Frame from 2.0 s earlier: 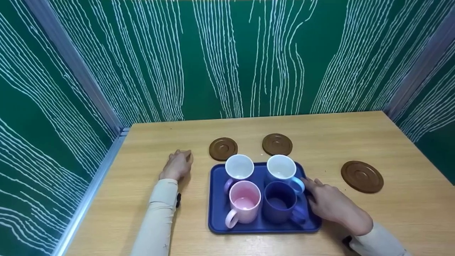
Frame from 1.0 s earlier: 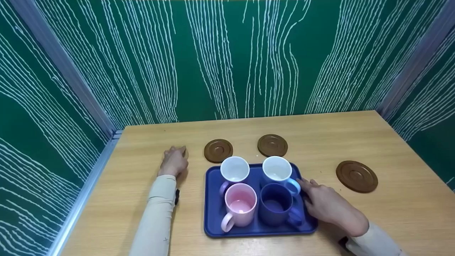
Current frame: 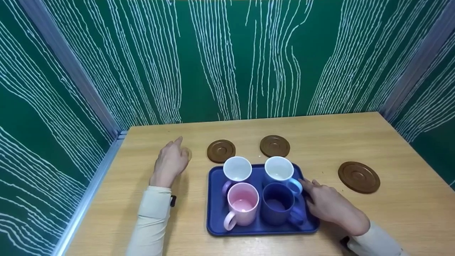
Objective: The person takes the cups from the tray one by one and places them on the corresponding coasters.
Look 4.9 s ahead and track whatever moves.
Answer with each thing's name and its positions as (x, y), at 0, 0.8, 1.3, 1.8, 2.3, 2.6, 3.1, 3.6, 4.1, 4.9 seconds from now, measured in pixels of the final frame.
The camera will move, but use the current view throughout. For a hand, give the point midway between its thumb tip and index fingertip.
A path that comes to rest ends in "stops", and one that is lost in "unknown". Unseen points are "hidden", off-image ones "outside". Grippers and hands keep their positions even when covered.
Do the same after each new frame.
left hand: (192, 141) (210, 167) (217, 179) (222, 185) (224, 188) stops

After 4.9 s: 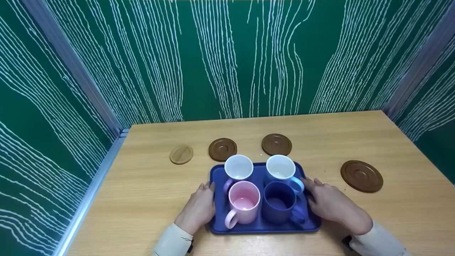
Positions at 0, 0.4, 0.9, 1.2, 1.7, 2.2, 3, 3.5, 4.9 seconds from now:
right hand: (311, 186) (311, 185) (311, 186) (313, 184) (333, 168) (358, 158) (358, 168) (354, 170) (352, 170)

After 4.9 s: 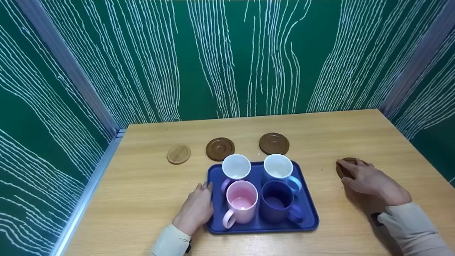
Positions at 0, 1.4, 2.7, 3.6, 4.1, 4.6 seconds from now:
large dark brown coaster: (355, 172) (340, 160) (322, 145) stops
right hand: (349, 168) (334, 157) (318, 142) (317, 139) stops

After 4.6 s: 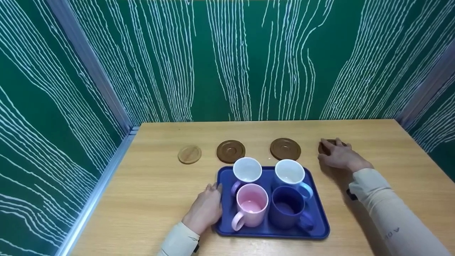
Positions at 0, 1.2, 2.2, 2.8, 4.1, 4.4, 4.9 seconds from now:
left hand: (230, 190) (230, 191) (230, 190) (230, 190) (243, 184) stops
right hand: (329, 146) (327, 163) (319, 194) stops

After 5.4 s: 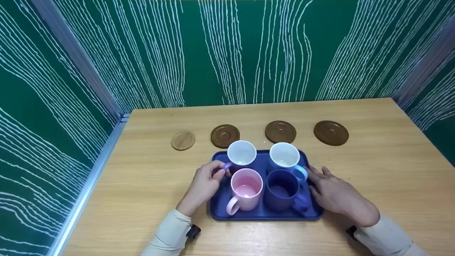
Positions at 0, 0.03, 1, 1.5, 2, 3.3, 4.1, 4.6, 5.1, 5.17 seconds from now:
purple mug with white interior: (242, 159) (242, 159) (242, 159) (242, 156) (226, 138) (178, 116) (177, 128) stops
left hand: (236, 171) (236, 171) (236, 171) (235, 167) (222, 149) (184, 128) (184, 137) stops

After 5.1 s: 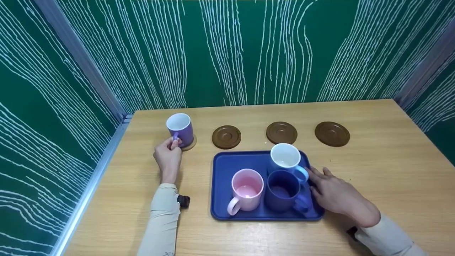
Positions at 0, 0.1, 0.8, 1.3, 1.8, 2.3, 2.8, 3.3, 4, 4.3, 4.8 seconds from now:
left hand: (188, 140) (188, 140) (187, 137) (178, 134) (176, 126) (188, 126) (207, 139) (233, 172) (247, 205) stops

